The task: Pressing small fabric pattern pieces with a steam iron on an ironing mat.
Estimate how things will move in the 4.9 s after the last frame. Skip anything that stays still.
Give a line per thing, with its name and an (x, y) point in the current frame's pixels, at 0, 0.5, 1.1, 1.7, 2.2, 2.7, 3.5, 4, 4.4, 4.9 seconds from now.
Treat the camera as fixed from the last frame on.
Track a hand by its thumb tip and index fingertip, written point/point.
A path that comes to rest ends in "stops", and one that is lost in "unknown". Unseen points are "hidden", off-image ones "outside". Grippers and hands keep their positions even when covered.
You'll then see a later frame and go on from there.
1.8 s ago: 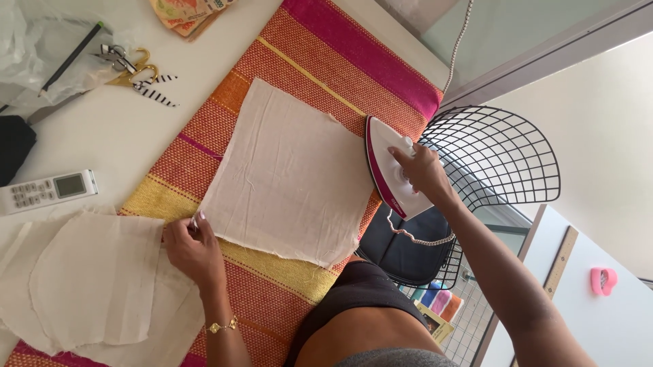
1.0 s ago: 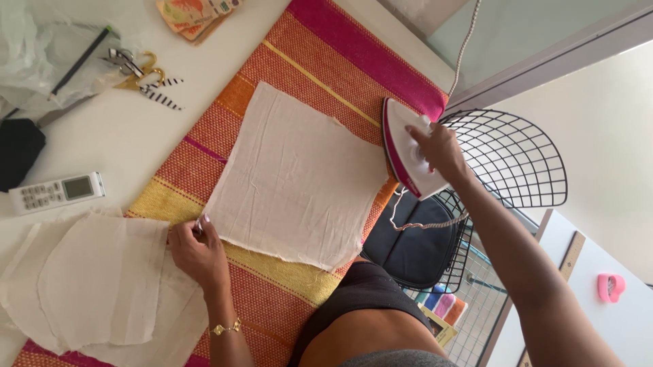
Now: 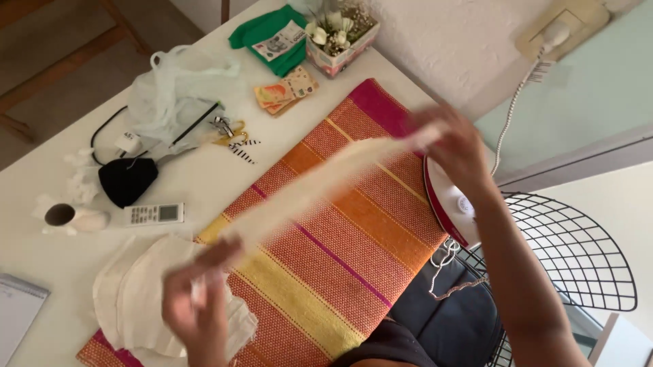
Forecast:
white and magenta steam iron: (452, 202) (452, 202) (452, 202) (447, 222) (402, 233) (407, 227) (339, 193) (275, 244) (276, 267) (416, 184)
large cream bodice fabric piece: (311, 194) (319, 249) (317, 249) (318, 262) (318, 262) (318, 262) (318, 262) (318, 262) (318, 262) (330, 258)
left hand: (220, 269)/(214, 269) (306, 336)/(310, 324) (368, 240)/(371, 217) (345, 232)/(346, 206) (319, 239)/(312, 217) (320, 240)/(313, 217) (273, 260)/(256, 241) (230, 284)/(211, 268) (220, 289)/(199, 275) (280, 272)/(248, 267)
right hand: (419, 141)/(413, 135) (409, 244)/(403, 242) (379, 206)/(381, 189) (447, 211)/(457, 199) (399, 224)/(412, 222) (407, 220)/(419, 212) (332, 182)/(344, 168) (263, 243)/(278, 223) (263, 271)/(280, 251) (418, 183)/(404, 169)

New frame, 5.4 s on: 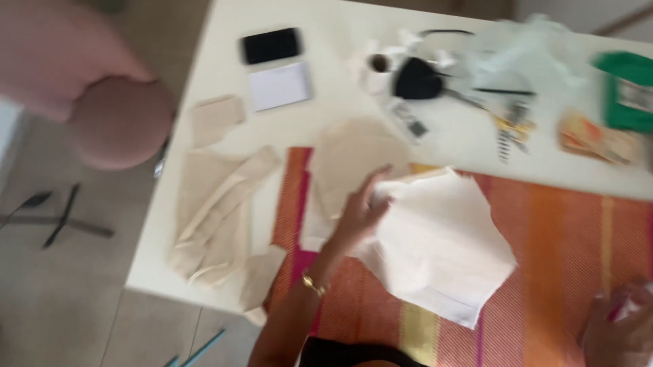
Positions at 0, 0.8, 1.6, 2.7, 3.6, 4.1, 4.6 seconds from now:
white and magenta steam iron: (596, 333) (618, 339) stops
large cream bodice fabric piece: (437, 243) (328, 195) stops
long cream fabric strip: (227, 207) (232, 231) (379, 266) (479, 239) (349, 199) stops
narrow cream fabric panel: (209, 199) (209, 199) (209, 199) (209, 199) (337, 278) (566, 253) (521, 279)
left hand: (393, 199)/(391, 169) (231, 202)/(238, 193) (356, 268)/(372, 255) (239, 255)/(236, 239) (335, 266)/(351, 255) (459, 216)/(481, 220) (426, 247)/(436, 237)

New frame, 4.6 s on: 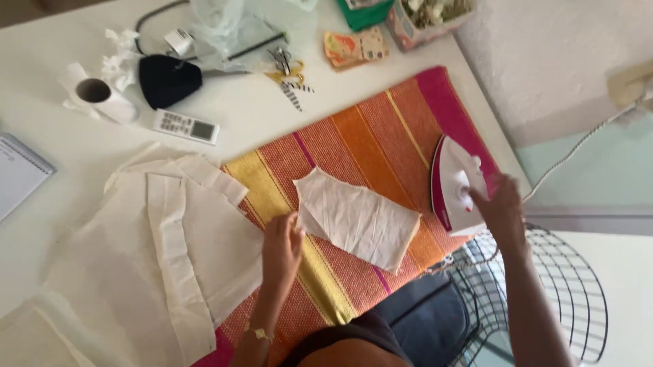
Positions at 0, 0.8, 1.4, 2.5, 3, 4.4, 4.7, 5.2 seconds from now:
white and magenta steam iron: (457, 188) (342, 213) (297, 206) (294, 208) (327, 180) (438, 231) (440, 231) (426, 258)
left hand: (294, 228)/(296, 214) (299, 228)/(298, 218) (217, 207)/(216, 196) (219, 208)/(222, 199) (292, 204)/(293, 186) (302, 200)/(296, 178) stops
right hand: (464, 186)/(491, 177) (343, 216)/(358, 199) (292, 201)/(309, 204) (292, 203)/(313, 204) (328, 173)/(342, 175) (433, 223)/(437, 234) (434, 221)/(437, 233) (404, 260)/(411, 268)

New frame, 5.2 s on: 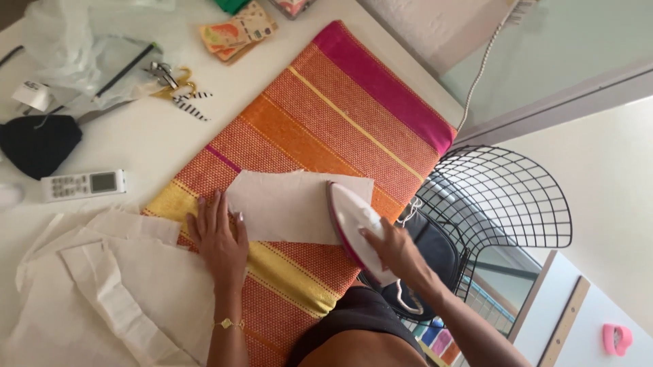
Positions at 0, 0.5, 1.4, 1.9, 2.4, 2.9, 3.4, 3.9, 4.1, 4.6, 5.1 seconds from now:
white and magenta steam iron: (360, 232) (349, 234) (407, 194) (397, 183) (386, 173) (397, 178) (398, 178) (340, 223) (315, 199) (273, 191) (275, 191)
narrow cream fabric panel: (296, 207) (296, 207) (328, 218) (164, 298) (123, 334) stops
narrow cream fabric panel: outside outside outside outside outside outside (298, 227) (291, 239) stops
left hand: (241, 214)/(225, 193) (240, 215)/(226, 194) (270, 201)/(265, 201) (59, 360)/(32, 347) outside (83, 275)/(92, 273) (346, 275)/(350, 262) (251, 195)/(240, 191) (244, 192)/(239, 197) (224, 209)/(214, 196) (189, 234)/(184, 222)
right hand: (360, 232)/(372, 236) (349, 234)/(361, 224) (432, 183)/(420, 165) unknown

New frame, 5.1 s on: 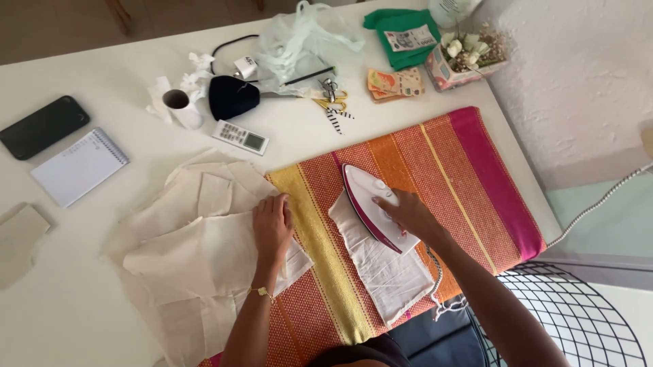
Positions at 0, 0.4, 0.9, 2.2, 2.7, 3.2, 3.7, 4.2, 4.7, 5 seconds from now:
white and magenta steam iron: (377, 208) (377, 207) (378, 206) (341, 219) (398, 229) (357, 267) (392, 277) (387, 305) (375, 292) (366, 287)
right hand: (375, 201)/(383, 203) (377, 199)/(385, 202) (376, 201)/(384, 201) (327, 219)/(347, 221) (401, 227)/(407, 229) (356, 269)/(371, 269) (393, 273)/(410, 270) (382, 312)/(400, 306) (374, 299)/(387, 296) (366, 295)/(381, 292)

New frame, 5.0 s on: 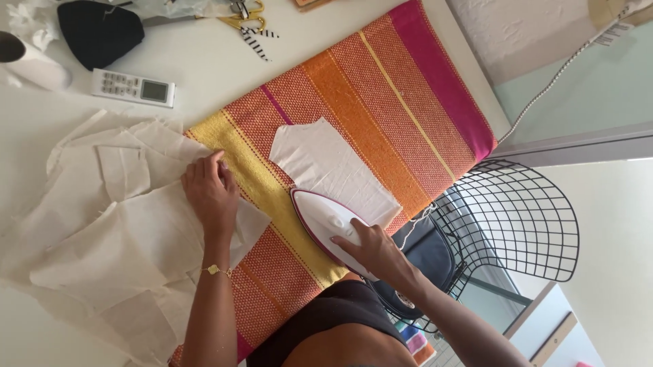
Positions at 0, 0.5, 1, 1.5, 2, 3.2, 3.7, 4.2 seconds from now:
white and magenta steam iron: (332, 231) (386, 231) (377, 249) (421, 192) (438, 163) (438, 163) (430, 168) (373, 162)
narrow cream fabric panel: (335, 178) (335, 178) (335, 178) (344, 189) (327, 185) (310, 196) (306, 195) (301, 199)
left hand: (222, 166)/(224, 153) (222, 167)/(225, 153) (223, 168)/(226, 154) (294, 149)/(277, 124) (290, 134)/(284, 127) (250, 254)/(266, 244) (307, 215)/(315, 190) (312, 216)/(316, 189)
right hand: (334, 239)/(349, 230) (386, 235)/(400, 232) (379, 259)/(391, 250) (419, 202)/(430, 188) (361, 197)/(370, 176) (394, 179)/(394, 168) (433, 160)/(434, 146) (371, 146)/(377, 140)

